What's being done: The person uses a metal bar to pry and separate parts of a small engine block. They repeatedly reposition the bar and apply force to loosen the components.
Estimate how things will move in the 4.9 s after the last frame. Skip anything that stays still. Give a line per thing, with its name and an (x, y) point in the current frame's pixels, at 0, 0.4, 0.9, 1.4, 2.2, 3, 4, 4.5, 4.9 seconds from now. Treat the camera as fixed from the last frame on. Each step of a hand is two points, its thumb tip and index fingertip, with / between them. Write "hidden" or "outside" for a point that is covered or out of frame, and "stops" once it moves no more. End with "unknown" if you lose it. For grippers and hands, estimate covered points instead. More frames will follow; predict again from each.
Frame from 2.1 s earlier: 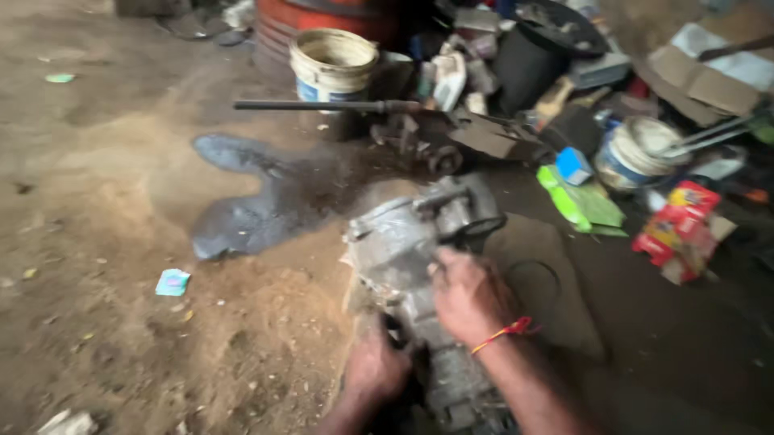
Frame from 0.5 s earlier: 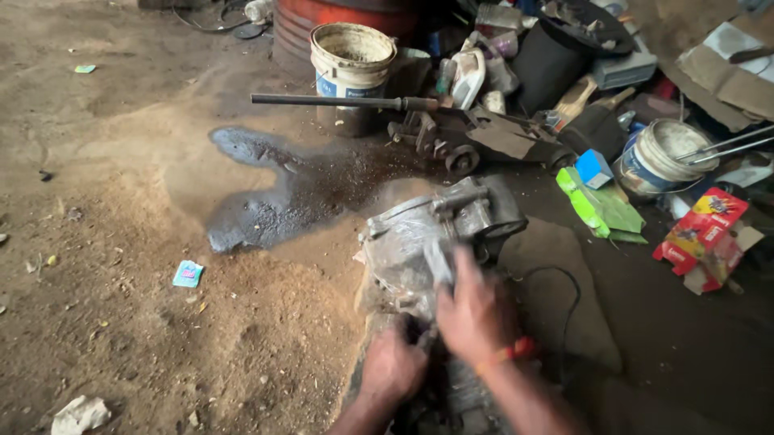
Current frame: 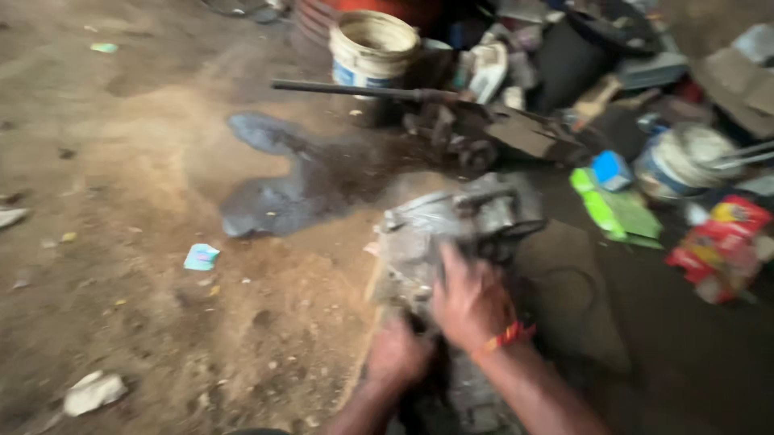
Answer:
long thin flat metal bar: (437, 256) (454, 288) (473, 334) (467, 330) (454, 317) (435, 331) (332, 348) (356, 323) (364, 297)
left hand: (432, 340)/(409, 333) (436, 333)/(418, 326) (443, 339)/(413, 326) (435, 334)/(411, 329) (408, 330)/(396, 328) (435, 315)/(437, 306) (443, 256)/(438, 241) (437, 292)/(443, 261) (446, 284)/(448, 261)
right hand: (441, 285)/(443, 249) (468, 304)/(465, 268) (469, 379)/(481, 318) (462, 350)/(470, 324) (444, 325)/(453, 311) (439, 354)/(438, 326) (546, 369)/(559, 357) (539, 369)/(546, 362) (542, 372)/(555, 363)

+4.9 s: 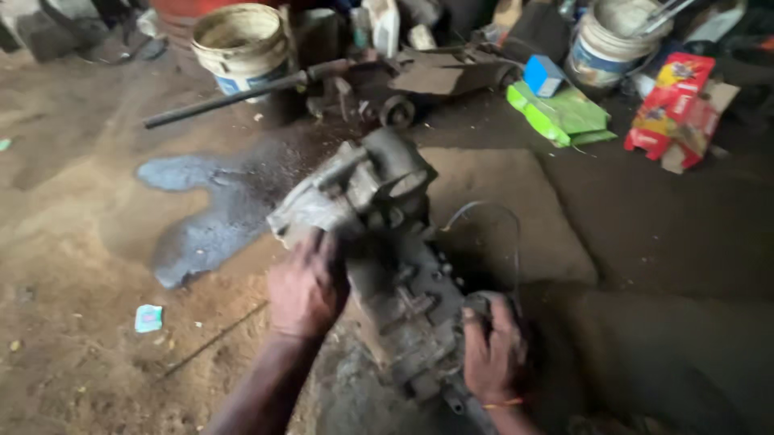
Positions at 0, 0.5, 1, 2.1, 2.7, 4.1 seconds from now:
left hand: (338, 269)/(333, 244) (349, 284)/(346, 250) (329, 272)/(324, 241) (333, 277)/(338, 246) (334, 273)/(337, 246) (370, 319)/(369, 292)
right hand: (467, 319)/(479, 304) (472, 317)/(477, 306) (472, 314)/(478, 303) (468, 310)/(476, 297) (470, 313)/(489, 296) (468, 298)/(473, 290)

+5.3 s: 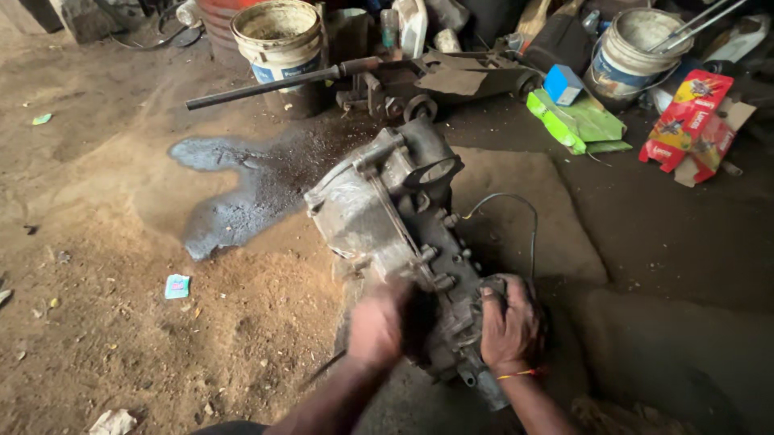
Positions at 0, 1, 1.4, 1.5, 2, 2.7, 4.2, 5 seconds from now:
long thin flat metal bar: (335, 359) (314, 353) (327, 334) (330, 329) hidden hidden hidden (323, 338)
left hand: (388, 295)/(395, 279) (399, 300)/(405, 268) (409, 294)/(417, 268) (405, 303)/(415, 279) (400, 289)/(410, 263) (403, 292)/(412, 270) (404, 297)/(404, 290) (403, 292)/(412, 267)
right hand: (487, 287)/(494, 279) (491, 291)/(502, 279) (493, 290)/(497, 285) (494, 291)/(498, 285) (494, 296)/(501, 288) (492, 288)/(495, 282) (497, 296)/(510, 284) (492, 287)/(498, 281)

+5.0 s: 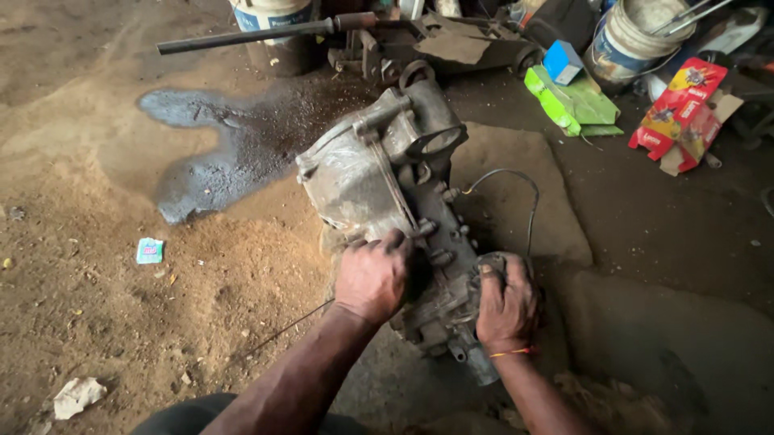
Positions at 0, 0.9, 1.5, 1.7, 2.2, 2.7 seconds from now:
long thin flat metal bar: (314, 311) (319, 319) (308, 304) (292, 301) (293, 306) (294, 310)
left hand: (399, 266)/(408, 241) (408, 271)/(412, 259) (388, 258)/(399, 242) (372, 248)/(377, 237) (399, 276)/(407, 257) (384, 264)/(385, 236)

